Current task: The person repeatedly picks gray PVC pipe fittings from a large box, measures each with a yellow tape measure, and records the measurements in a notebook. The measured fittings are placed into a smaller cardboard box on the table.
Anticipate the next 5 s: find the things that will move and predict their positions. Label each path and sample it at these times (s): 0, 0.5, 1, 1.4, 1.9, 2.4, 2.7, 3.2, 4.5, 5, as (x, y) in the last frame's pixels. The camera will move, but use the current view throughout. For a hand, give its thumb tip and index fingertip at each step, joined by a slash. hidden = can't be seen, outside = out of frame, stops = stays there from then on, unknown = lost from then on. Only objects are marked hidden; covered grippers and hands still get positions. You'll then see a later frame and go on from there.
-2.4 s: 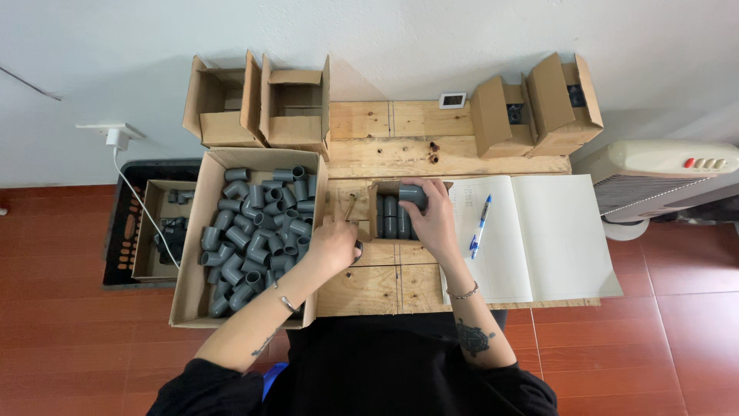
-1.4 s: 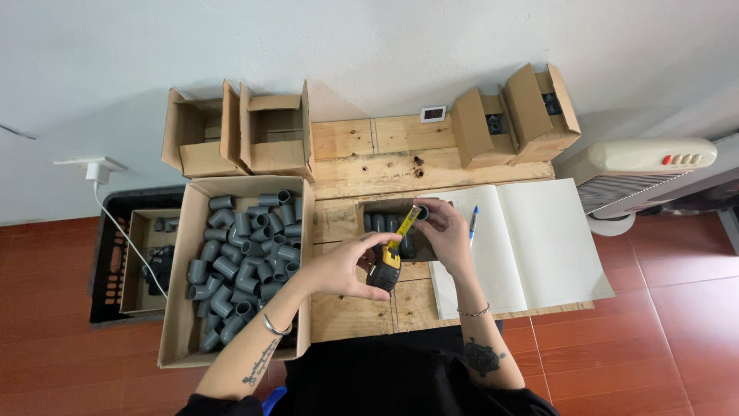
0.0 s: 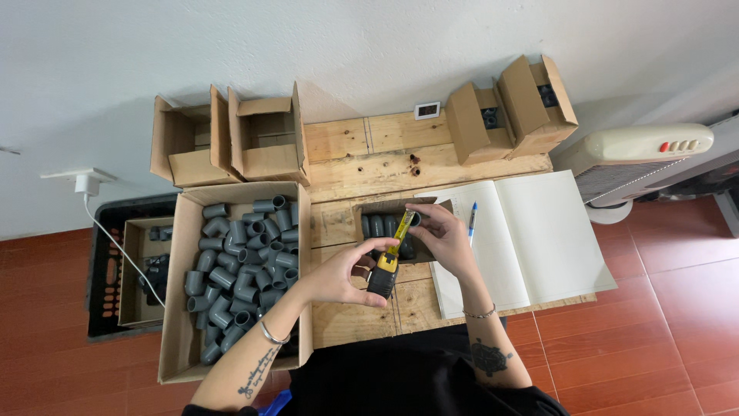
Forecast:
right hand: (410, 230)/(410, 206) (410, 229)/(409, 207) (418, 219)/(414, 207) (418, 219)/(414, 206) (417, 220)/(413, 207) (425, 213)/(418, 203) (429, 211)/(419, 202) (428, 211)/(418, 205) (416, 224)/(417, 204) (422, 221)/(410, 209)

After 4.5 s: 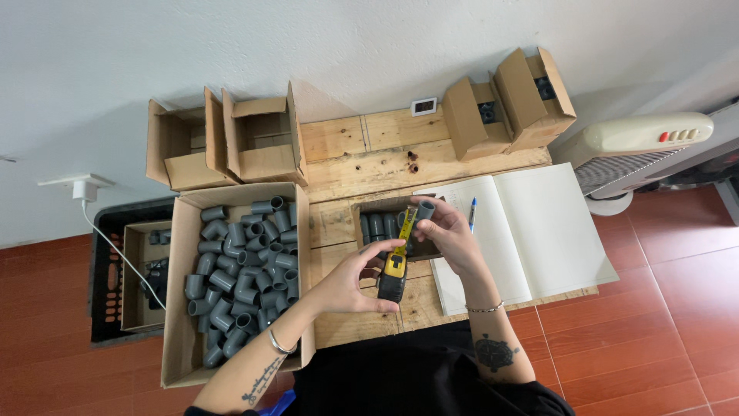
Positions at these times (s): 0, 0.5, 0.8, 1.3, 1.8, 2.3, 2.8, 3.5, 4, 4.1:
gray PVC elbow fitting: (425, 214) (418, 215) (418, 215) (417, 215) (417, 215) (415, 211) stops
left hand: (398, 316)/(403, 241) (399, 316)/(403, 242) (398, 314)/(402, 241) (400, 315)/(404, 241) (401, 315)/(404, 242) (403, 306)/(397, 233) stops

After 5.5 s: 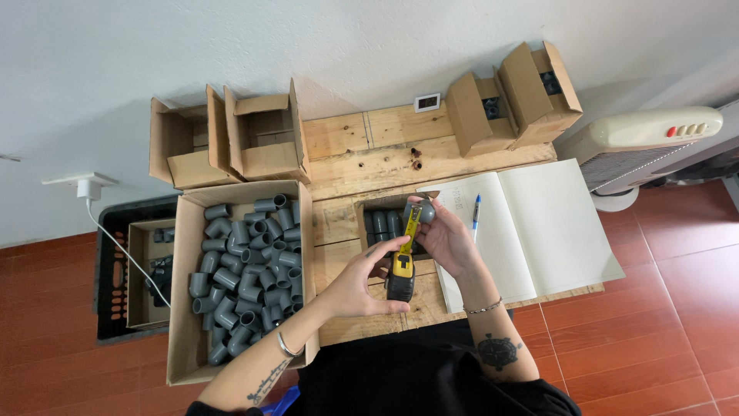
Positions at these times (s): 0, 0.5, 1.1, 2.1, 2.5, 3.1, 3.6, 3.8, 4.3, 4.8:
yellow and black tape measure: (401, 278) (401, 278) (399, 274) (400, 275) (400, 276) (389, 272) (354, 263) (354, 270) hidden hidden
gray PVC elbow fitting: (424, 213) (424, 213) (419, 212) (405, 208) (405, 208) (423, 209) (434, 207) (434, 211) (423, 214) (405, 217)
left hand: (409, 313)/(408, 236) (410, 314)/(409, 236) (409, 309)/(404, 233) (410, 310)/(406, 234) (410, 311)/(406, 235) (403, 305)/(401, 244) (368, 281)/(347, 257) (360, 287)/(345, 266) (372, 283)/(350, 226) (369, 279)/(377, 234)
right hand: (438, 201)/(411, 197) (438, 200)/(411, 197) (438, 201)/(419, 201) (421, 214)/(411, 202) (421, 215)/(412, 202) (439, 208)/(422, 200) (451, 203)/(443, 202) (442, 209)/(442, 206) (428, 218)/(428, 207) (400, 219)/(416, 213)

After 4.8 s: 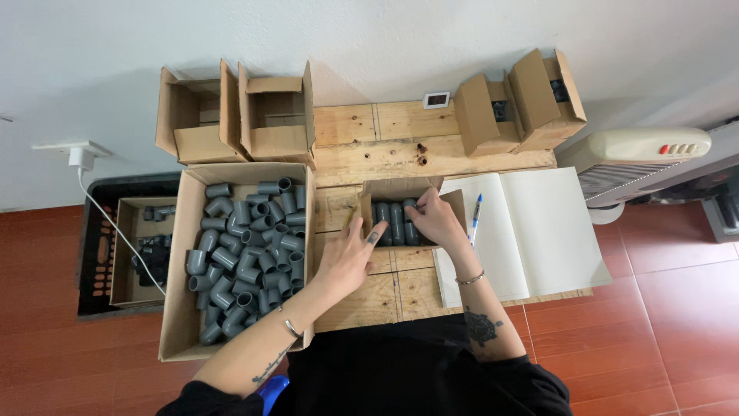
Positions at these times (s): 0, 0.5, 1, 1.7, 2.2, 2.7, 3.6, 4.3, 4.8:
blue and white pen: (475, 217) (475, 217) (484, 225) (508, 208) (500, 203) (508, 207) (460, 231) stops
left hand: (372, 267)/(384, 223) (373, 267)/(382, 224) (375, 265)/(382, 226) (376, 265)/(381, 229) (376, 264)/(382, 229) (376, 267)/(382, 230) (376, 273)/(380, 227) (224, 210)/(229, 202) (214, 207)/(220, 193)
right hand: (405, 211)/(421, 207) (435, 197)/(431, 203) (477, 211)/(477, 197) (475, 205)/(475, 201) (471, 209)/(470, 209) (478, 206)/(476, 205) (491, 223)/(471, 215) (473, 216)/(455, 209) (472, 218)/(456, 210)

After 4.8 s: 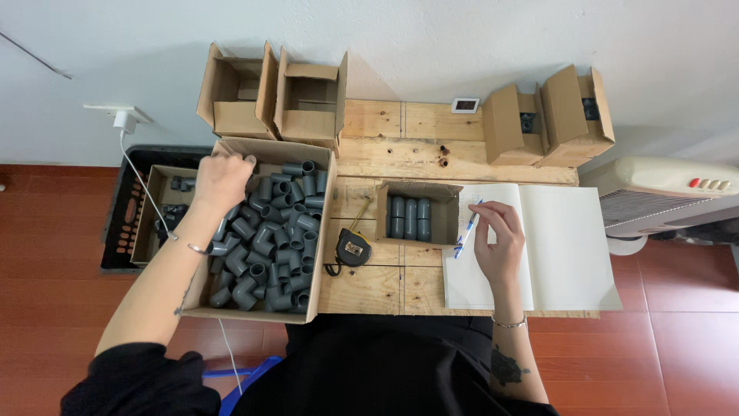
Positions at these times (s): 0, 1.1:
left hand: (239, 177)/(247, 166) (368, 264)/(356, 232)
right hand: (485, 217)/(470, 208) (415, 204)/(419, 179)

